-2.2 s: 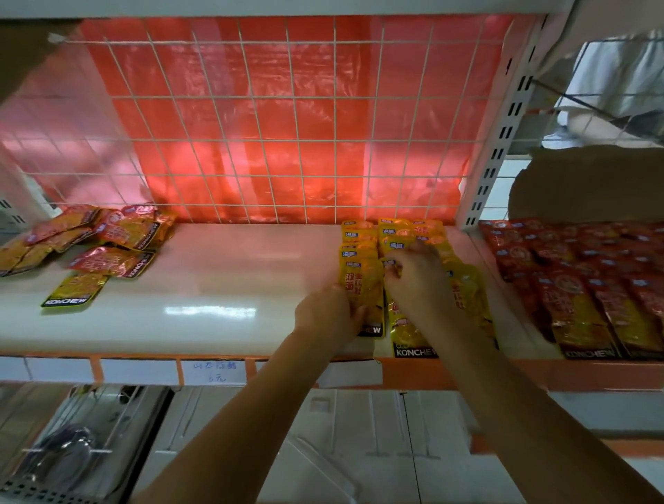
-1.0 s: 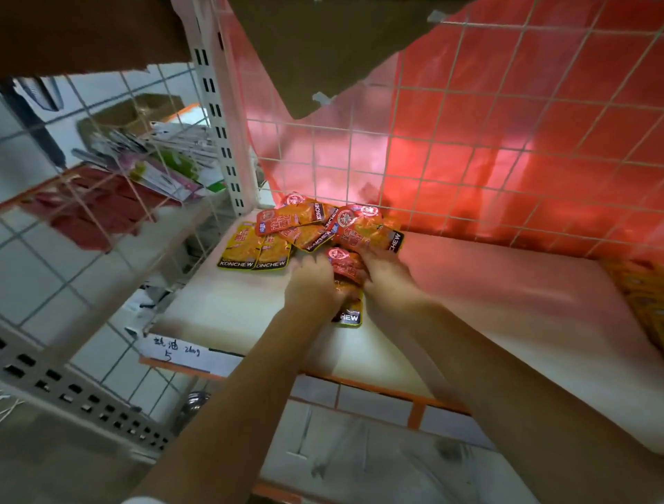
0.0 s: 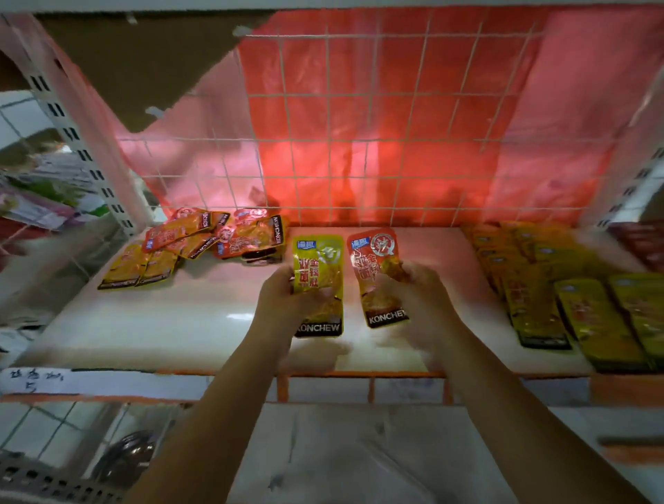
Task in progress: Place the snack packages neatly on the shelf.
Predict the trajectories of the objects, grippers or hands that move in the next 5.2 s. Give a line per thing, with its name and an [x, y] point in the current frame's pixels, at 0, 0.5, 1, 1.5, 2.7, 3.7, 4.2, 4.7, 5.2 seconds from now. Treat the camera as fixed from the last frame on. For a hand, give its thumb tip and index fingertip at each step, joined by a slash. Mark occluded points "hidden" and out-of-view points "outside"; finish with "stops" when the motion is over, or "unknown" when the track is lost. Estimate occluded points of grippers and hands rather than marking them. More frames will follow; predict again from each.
yellow snack packet: [317, 286] [638, 297] outside outside [616, 285] [540, 341] stops
red snack packet: [379, 277] outside outside [658, 250] hidden [626, 253] stops
yellow snack packet: [124, 266] [124, 266] [124, 266] [124, 266] [124, 266] [124, 266] [124, 266] [129, 257] [171, 298]
red snack packet: [250, 236] [250, 236] [250, 236] [250, 236] [250, 236] [250, 236] [250, 236] [239, 235] [251, 274]
left hand: [337, 298]/[332, 275] [616, 304]/[597, 274] outside outside [615, 296]/[602, 270] [446, 317]/[418, 284] [186, 276]/[172, 264] [151, 261]/[103, 240] [183, 304]/[166, 280]
right hand: [376, 279]/[375, 272] outside outside [650, 243]/[634, 232] [656, 259]/[623, 240] [494, 301]/[472, 290] [270, 247]/[261, 238] [247, 251]/[249, 222] [258, 281]/[260, 252]

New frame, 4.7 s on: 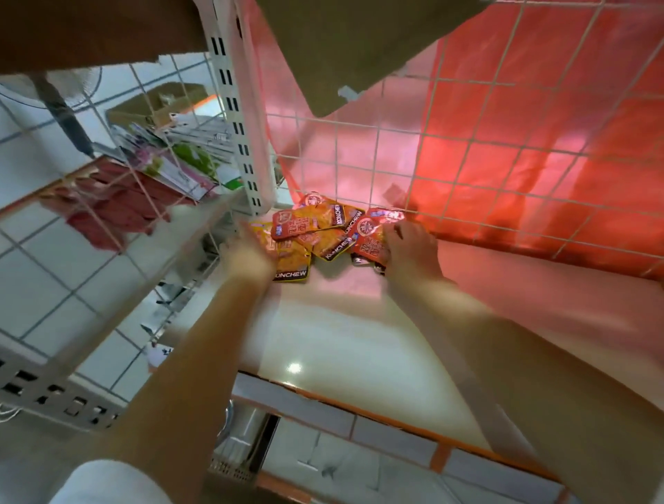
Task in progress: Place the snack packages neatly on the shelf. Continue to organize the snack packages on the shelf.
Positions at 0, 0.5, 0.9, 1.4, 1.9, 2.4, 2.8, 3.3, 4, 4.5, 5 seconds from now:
yellow snack packet: [259, 241] [308, 302] [448, 312] outside outside outside outside outside outside outside outside
red snack packet: [373, 239] [399, 295] [537, 330] outside outside outside outside stops
left hand: [279, 249]/[238, 218] [318, 311]/[303, 281] [438, 320]/[437, 287] outside outside outside outside outside outside outside outside
right hand: [379, 257]/[384, 225] [397, 301]/[402, 266] [506, 330]/[525, 305] outside outside outside outside outside outside outside outside

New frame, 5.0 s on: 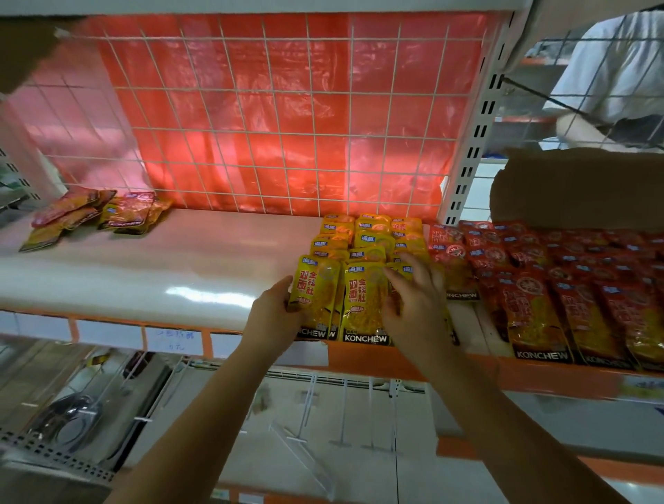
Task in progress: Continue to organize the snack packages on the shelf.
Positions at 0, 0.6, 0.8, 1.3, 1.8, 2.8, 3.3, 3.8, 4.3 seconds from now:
red snack packet: [130, 210] [130, 210] [130, 210] [130, 210] [146, 217] [200, 214] [377, 248] [487, 273] [464, 267]
red snack packet: [64, 206] [64, 206] [64, 206] [64, 206] [71, 201] [148, 247] [318, 255] [387, 255] [392, 280]
left hand: [305, 307]/[309, 278] [271, 295]/[261, 263] [191, 284]/[186, 260] [37, 231]/[37, 227] [70, 224]/[68, 204] [152, 254]/[164, 220] [311, 245]/[300, 232] [381, 255]/[376, 234] [383, 269]/[377, 246]
right hand: [390, 300]/[379, 271] [313, 293]/[302, 269] [250, 286]/[244, 264] [123, 221]/[125, 219] [135, 229]/[159, 208] [203, 234]/[205, 205] [368, 263]/[388, 239] [473, 285]/[508, 245] [455, 290]/[454, 280]

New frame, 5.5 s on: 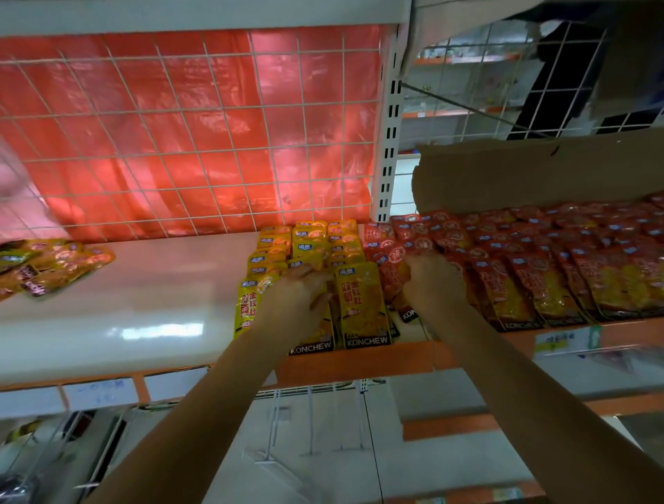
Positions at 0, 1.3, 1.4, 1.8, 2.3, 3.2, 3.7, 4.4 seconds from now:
red snack packet: outside outside [23, 292] [34, 305] [84, 299] [167, 274] [138, 276] [145, 272]
yellow snack packet: hidden [28, 273] [29, 271] [62, 289] [111, 280] [198, 248] [223, 252] [236, 248]
left hand: [326, 288]/[330, 271] outside outside outside/[7, 270] [72, 298]/[57, 284] [170, 275]/[161, 262] [137, 272]/[130, 258] [150, 270]/[144, 258]

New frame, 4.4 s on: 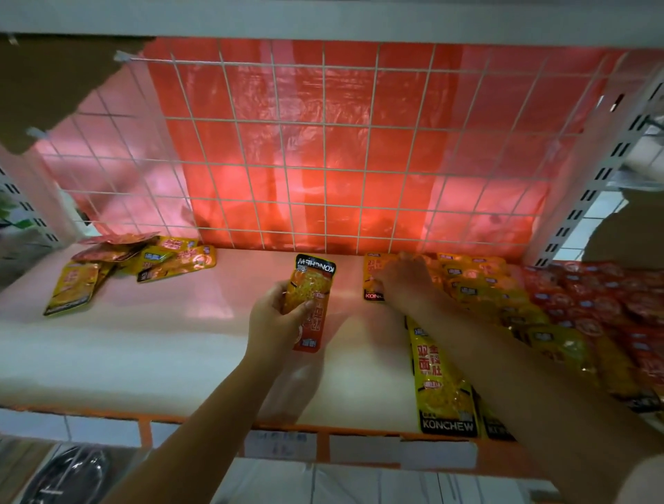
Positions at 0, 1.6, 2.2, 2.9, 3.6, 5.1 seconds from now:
red snack packet: [308, 301] [652, 385] [651, 394] hidden hidden hidden
yellow snack packet: [74, 287] hidden hidden [75, 276] [93, 312] [263, 306]
yellow snack packet: [178, 264] hidden hidden [160, 268] [161, 304] [364, 285]
left hand: [312, 299]/[306, 284] [579, 346]/[564, 321] [458, 343]/[455, 326] [76, 293]/[80, 288] [97, 313]/[75, 271] [275, 315]/[279, 310]
right hand: [377, 278]/[376, 276] [639, 379]/[647, 348] [508, 347]/[490, 313] [169, 268]/[165, 254] [160, 299]/[159, 262] [367, 297]/[355, 249]

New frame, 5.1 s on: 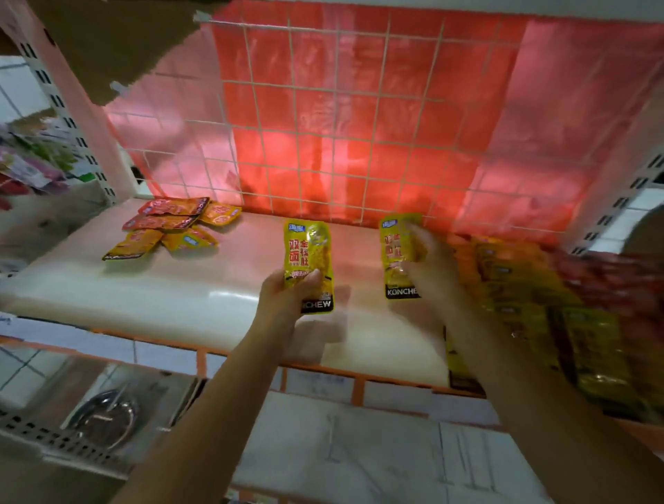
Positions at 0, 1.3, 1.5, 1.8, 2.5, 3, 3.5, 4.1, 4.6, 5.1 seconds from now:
yellow snack packet: [308, 265] [418, 272] hidden hidden hidden hidden hidden hidden hidden hidden
yellow snack packet: [402, 256] [421, 244] hidden hidden hidden hidden hidden hidden hidden hidden
yellow snack packet: [133, 244] [133, 244] [133, 244] [133, 244] [159, 256] [154, 252] [182, 223] [248, 253] [236, 269] [338, 287]
yellow snack packet: [189, 239] [189, 239] [189, 239] [189, 239] [179, 239] [184, 243] [200, 240] [268, 258] [253, 273] [391, 267]
left hand: [320, 272]/[325, 268] [416, 275]/[401, 277] [366, 259]/[351, 262] [238, 246]/[227, 243] [157, 247]/[135, 222] [155, 254]/[152, 244] [179, 221]/[187, 221] [246, 215]/[254, 266] [251, 280]/[258, 280] [339, 286]/[345, 289]
right hand: [405, 267]/[397, 220] [430, 247]/[433, 235] [389, 249]/[388, 238] [275, 250]/[277, 239] [175, 246]/[183, 228] [185, 254]/[179, 237] [215, 229]/[196, 222] [254, 256]/[268, 275] [242, 268]/[249, 246] [393, 269]/[391, 222]

